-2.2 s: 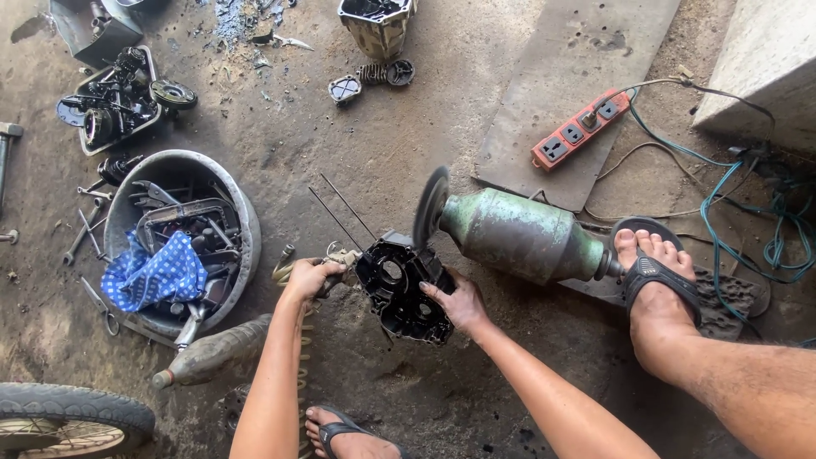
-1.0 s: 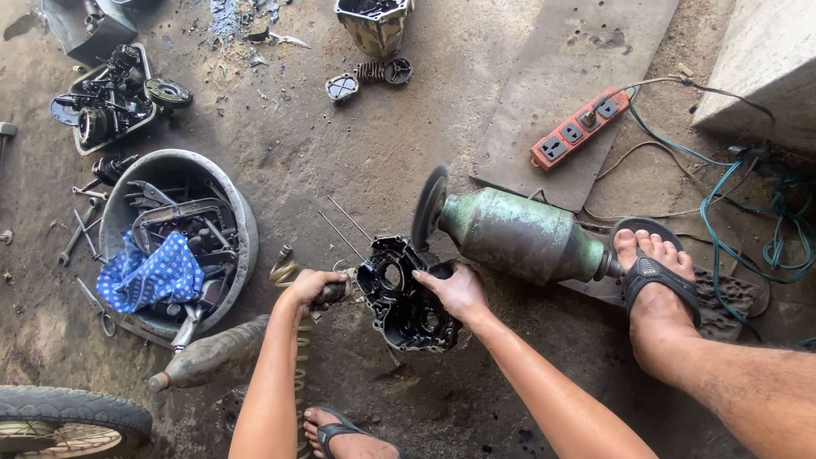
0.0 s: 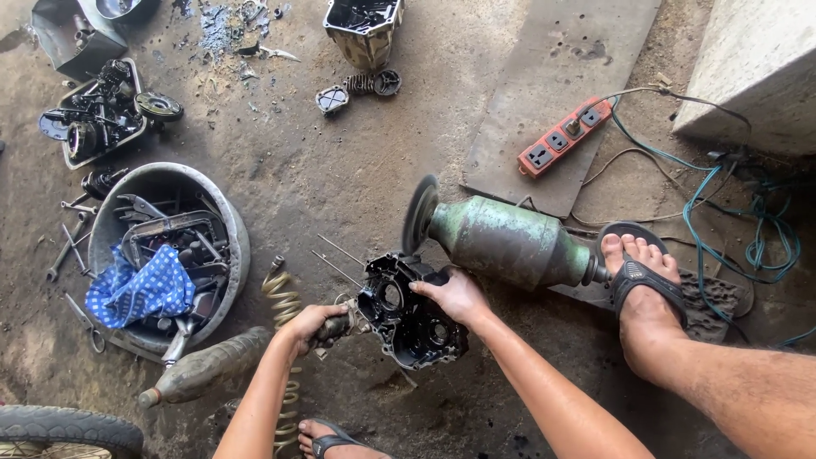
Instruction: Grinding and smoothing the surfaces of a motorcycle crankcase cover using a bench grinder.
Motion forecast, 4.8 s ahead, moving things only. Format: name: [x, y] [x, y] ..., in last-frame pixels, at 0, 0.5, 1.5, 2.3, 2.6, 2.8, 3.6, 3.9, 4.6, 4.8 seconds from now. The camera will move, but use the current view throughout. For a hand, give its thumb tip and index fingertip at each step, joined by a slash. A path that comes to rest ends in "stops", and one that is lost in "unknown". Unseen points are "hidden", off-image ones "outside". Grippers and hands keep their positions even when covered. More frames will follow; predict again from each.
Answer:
black motorcycle crankcase cover: [408, 310] [401, 307] [407, 305] [390, 289] [381, 283] [381, 283] [394, 293] [381, 285] [391, 294] [391, 296]
left hand: [350, 308]/[344, 318] [337, 300]/[330, 312] [366, 329]/[340, 312] [330, 322]/[319, 305] [306, 301]/[297, 288] [306, 299]/[297, 284] [323, 313]/[318, 302] [320, 317]/[311, 304] [336, 331]/[328, 320] [336, 333]/[330, 321]
right hand: [420, 287]/[441, 290] [422, 288]/[437, 288] [425, 309]/[433, 277] [430, 298]/[440, 284] [421, 298]/[429, 284] [419, 299]/[426, 286] [429, 301]/[438, 289] [419, 291]/[430, 280] stops

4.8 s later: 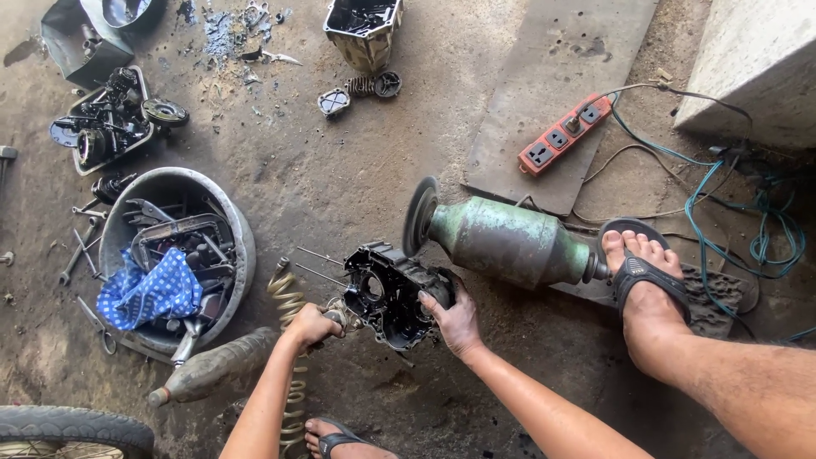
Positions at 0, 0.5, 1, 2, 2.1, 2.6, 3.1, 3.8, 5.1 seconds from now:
black motorcycle crankcase cover: [393, 296] [381, 282] [375, 276] [392, 291] [396, 292] [398, 295] [373, 282] [374, 269] [374, 269]
left hand: [339, 333]/[332, 322] [322, 317]/[313, 305] [305, 313]/[296, 303] [341, 338]/[330, 328] [347, 341]/[338, 332] [351, 340]/[345, 333] [314, 316]/[303, 300] [318, 301]/[307, 286] [311, 303]/[297, 285]

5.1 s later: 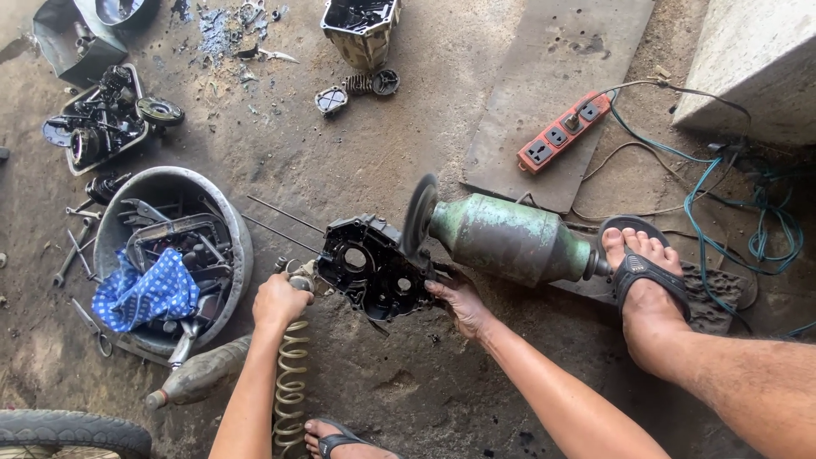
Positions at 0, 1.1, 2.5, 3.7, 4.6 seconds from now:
black motorcycle crankcase cover: [372, 266] [365, 268] [368, 271] [377, 254] [397, 280]
left hand: [309, 301]/[294, 283] [304, 302]/[286, 290] [299, 298]/[280, 273] [316, 277]/[307, 258] [349, 326]/[333, 316]
right hand: [431, 292]/[439, 274] [418, 282]/[422, 265] [421, 292]/[429, 279] [413, 276]/[423, 260] [429, 285]/[444, 273]

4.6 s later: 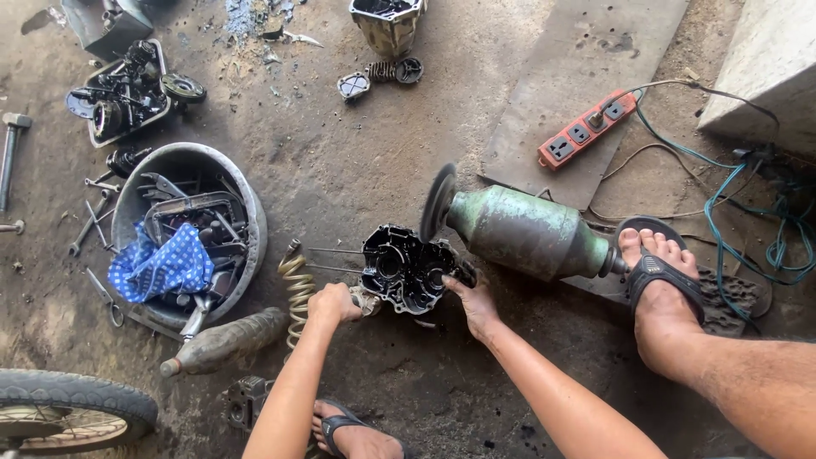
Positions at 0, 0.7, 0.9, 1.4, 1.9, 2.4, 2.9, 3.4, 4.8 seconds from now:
black motorcycle crankcase cover: [408, 270] [386, 273] [384, 264] [382, 267] [382, 264] [368, 258] [378, 261] [382, 264] [385, 274]
left hand: [357, 314]/[342, 302] [330, 321]/[325, 313] [328, 315]/[322, 308] [321, 320]/[318, 314] [314, 315]/[314, 310] [311, 316]/[311, 312] [309, 311]/[309, 305] [316, 316]/[316, 309] [312, 312]/[309, 304]
right hand: [440, 277]/[455, 266] [422, 293]/[435, 272] [420, 287]/[436, 266] [419, 287]/[433, 269] [421, 286]/[435, 270] [410, 271]/[427, 259] [416, 281]/[433, 269] [420, 276]/[432, 266] [418, 296]/[437, 290]

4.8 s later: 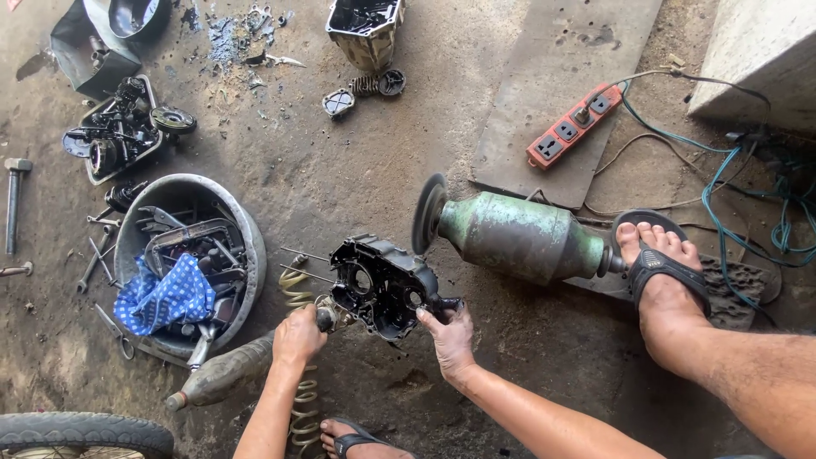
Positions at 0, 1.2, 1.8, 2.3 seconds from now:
black motorcycle crankcase cover: [384, 287] [369, 274] [374, 286] [369, 279]
left hand: [314, 331]/[311, 323] [343, 351]/[331, 332] [343, 370]/[334, 363] [352, 375]/[342, 372]
right hand: [418, 308]/[437, 300] [403, 282]/[423, 271] [408, 288]/[417, 277] [402, 284]/[419, 275]

